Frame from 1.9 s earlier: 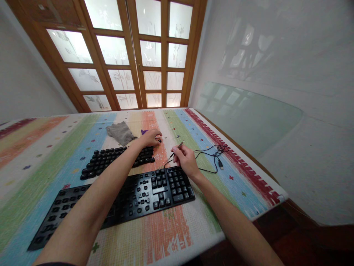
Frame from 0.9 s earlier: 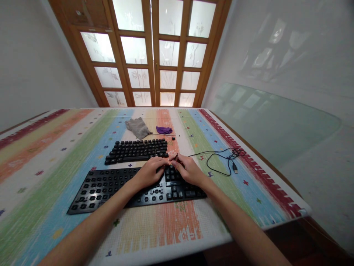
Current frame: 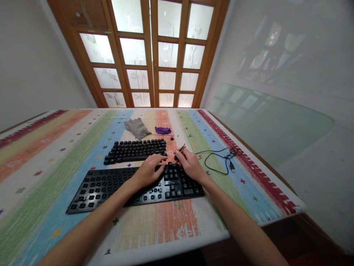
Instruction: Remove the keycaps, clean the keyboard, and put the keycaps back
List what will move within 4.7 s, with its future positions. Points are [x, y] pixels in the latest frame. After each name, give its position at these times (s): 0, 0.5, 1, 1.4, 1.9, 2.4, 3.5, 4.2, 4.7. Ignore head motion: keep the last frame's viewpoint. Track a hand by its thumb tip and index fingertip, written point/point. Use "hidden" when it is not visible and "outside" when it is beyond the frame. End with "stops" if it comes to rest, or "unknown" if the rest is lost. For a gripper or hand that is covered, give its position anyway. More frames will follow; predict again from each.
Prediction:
thin metal prying tool: [180, 151] [183, 150] [186, 147] [190, 146] [197, 143] [197, 143] [195, 144] stops
black keycap: hidden [172, 159] [175, 155] [176, 155] [177, 145] [179, 139] [177, 138] stops
left hand: [164, 165]/[169, 161] [170, 162]/[173, 159] [174, 158]/[173, 158] [176, 158]/[174, 157] [176, 147]/[175, 146] [178, 142]/[178, 141] [174, 141]/[177, 136] [176, 140]/[176, 140] [174, 140]/[177, 135]
right hand: [176, 152]/[175, 157] [180, 151]/[177, 155] [184, 147]/[181, 151] [189, 144]/[184, 149] [196, 140]/[192, 145] [196, 140]/[191, 144] [194, 141]/[189, 145] [192, 141]/[188, 146] [189, 143]/[186, 148]

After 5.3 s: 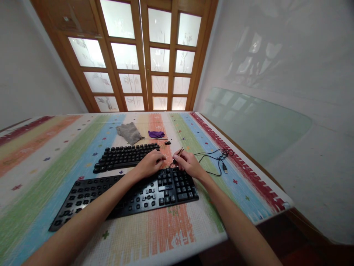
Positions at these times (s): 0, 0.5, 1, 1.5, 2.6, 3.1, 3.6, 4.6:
thin metal prying tool: [179, 154] [171, 159] [176, 155] [175, 155] [179, 152] [180, 150] [179, 151] [176, 153]
black keycap: hidden hidden hidden hidden [168, 159] [173, 145] [175, 142] [172, 142]
left hand: [163, 161]/[166, 163] [161, 167]/[166, 171] [162, 168]/[167, 169] [161, 169]/[166, 170] [168, 163]/[171, 159] [172, 148]/[174, 146] [173, 145]/[176, 145] [169, 145]/[169, 141]
right hand: [174, 157]/[174, 161] [167, 165]/[167, 167] [172, 155]/[174, 161] [170, 159]/[171, 164] [176, 151]/[175, 156] [176, 152]/[175, 155] [174, 153]/[174, 159] [171, 156]/[172, 160]

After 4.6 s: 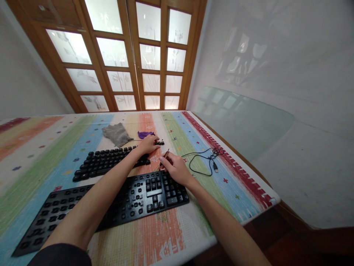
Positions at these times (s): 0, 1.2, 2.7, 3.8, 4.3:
black keycap: hidden hidden [149, 171] [151, 168] [151, 163]
left hand: [159, 146]/[160, 142] [141, 138]/[142, 138] [151, 175]/[153, 169] [154, 174]/[155, 165] [153, 165]/[153, 163]

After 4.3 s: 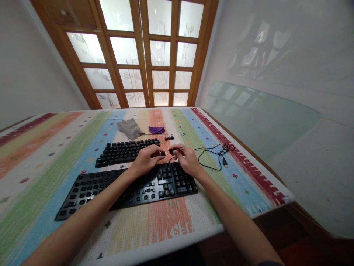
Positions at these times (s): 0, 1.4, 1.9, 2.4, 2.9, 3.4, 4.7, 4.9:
thin metal prying tool: [174, 151] [183, 144] [177, 152] [169, 154] [177, 148] [181, 146] [188, 143] [186, 144]
black keycap: [163, 154] [167, 139] [166, 142] [166, 142] [166, 142] [166, 142] hidden hidden
black keycap: hidden hidden hidden hidden hidden [163, 160] [173, 143] [172, 141]
left hand: [164, 157]/[164, 155] [166, 143]/[168, 142] [162, 153]/[160, 156] [155, 167]/[156, 170] [157, 169]/[163, 164] [162, 162]/[165, 161] [173, 145]/[173, 144] [172, 145]/[172, 145]
right hand: [173, 151]/[170, 151] [178, 146]/[175, 147] [171, 157]/[171, 163] [163, 162]/[165, 167] [173, 149]/[173, 155] [178, 145]/[178, 150] [185, 140]/[183, 147] [182, 141]/[181, 148]

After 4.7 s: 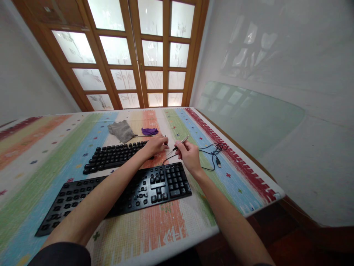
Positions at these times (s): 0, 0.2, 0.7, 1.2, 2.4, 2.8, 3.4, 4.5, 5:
thin metal prying tool: [180, 145] [178, 146] [177, 146] [177, 146] [175, 147] [175, 148] [174, 148] [165, 158] [166, 160]
left hand: [166, 147]/[166, 146] [165, 146]/[165, 147] [164, 144]/[164, 147] [164, 144]/[165, 145] [160, 145]/[157, 145] [159, 145]/[158, 145] [164, 143]/[164, 143] [156, 163]/[156, 166] [157, 167]/[158, 170]
right hand: [177, 141]/[175, 149] [174, 143]/[173, 150] [173, 144]/[173, 151] [172, 145]/[172, 152] [170, 146]/[172, 154] [170, 147]/[171, 154] [170, 147]/[172, 156] [159, 166]/[162, 169] [161, 167]/[162, 169]

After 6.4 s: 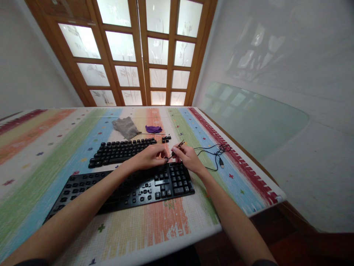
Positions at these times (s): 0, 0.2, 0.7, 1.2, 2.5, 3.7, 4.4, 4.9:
black keycap: [166, 159] [167, 159] [156, 155] [158, 145] [168, 149] [167, 147] [170, 141] [170, 140]
left hand: [165, 159]/[165, 160] [165, 158]/[167, 157] [159, 156]/[165, 154] [159, 147]/[160, 148] [166, 151]/[167, 154] [168, 149]/[168, 150] [170, 142]/[170, 144] [170, 141]/[170, 142]

